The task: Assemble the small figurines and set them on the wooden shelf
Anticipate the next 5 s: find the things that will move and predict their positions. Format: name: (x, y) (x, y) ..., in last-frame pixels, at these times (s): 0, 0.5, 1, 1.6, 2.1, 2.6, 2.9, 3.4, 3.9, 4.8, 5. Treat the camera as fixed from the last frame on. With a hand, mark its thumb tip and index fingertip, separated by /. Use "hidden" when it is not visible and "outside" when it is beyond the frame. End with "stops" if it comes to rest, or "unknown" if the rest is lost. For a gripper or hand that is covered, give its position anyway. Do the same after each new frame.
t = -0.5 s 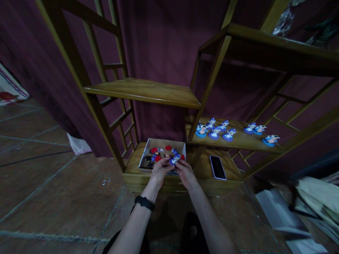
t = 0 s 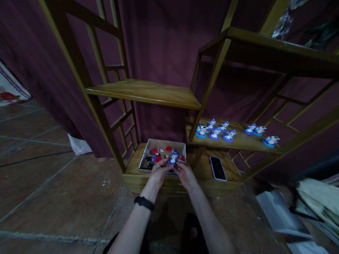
left hand: (174, 166)/(171, 158) (171, 162)/(169, 160) (169, 161)/(169, 162) (169, 160)/(169, 162) (172, 164)/(169, 164) stops

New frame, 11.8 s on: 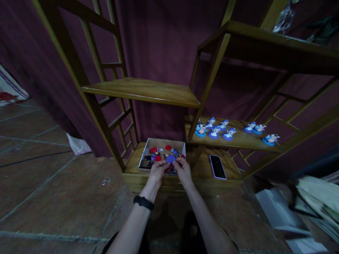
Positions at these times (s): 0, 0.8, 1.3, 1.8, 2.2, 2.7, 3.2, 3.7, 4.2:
purple and white figurine on round purple base: (171, 159) (170, 159) (172, 155) (172, 157) (172, 156) (173, 158) (178, 159) stops
left hand: (172, 163)/(170, 163) (171, 162)/(168, 162) (171, 163)/(169, 161) (172, 162)/(170, 158) (173, 165)/(171, 158) (173, 166)/(173, 158) (172, 166)/(174, 158) (174, 165)/(177, 156) (172, 166)/(176, 156)

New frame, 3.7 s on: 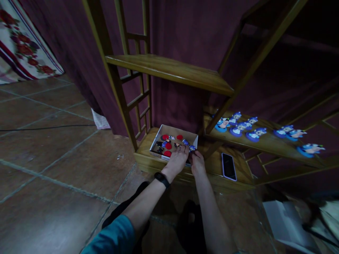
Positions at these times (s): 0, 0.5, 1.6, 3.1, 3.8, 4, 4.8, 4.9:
purple and white figurine on round purple base: (193, 150) (192, 150) (185, 146) (187, 147) (184, 153) (184, 153) (187, 150) (186, 149)
left hand: (184, 155)/(189, 147) (183, 155)/(188, 147) (187, 152)/(185, 148) (182, 144)/(182, 142) (187, 150)/(186, 148) (186, 148)/(185, 149) stops

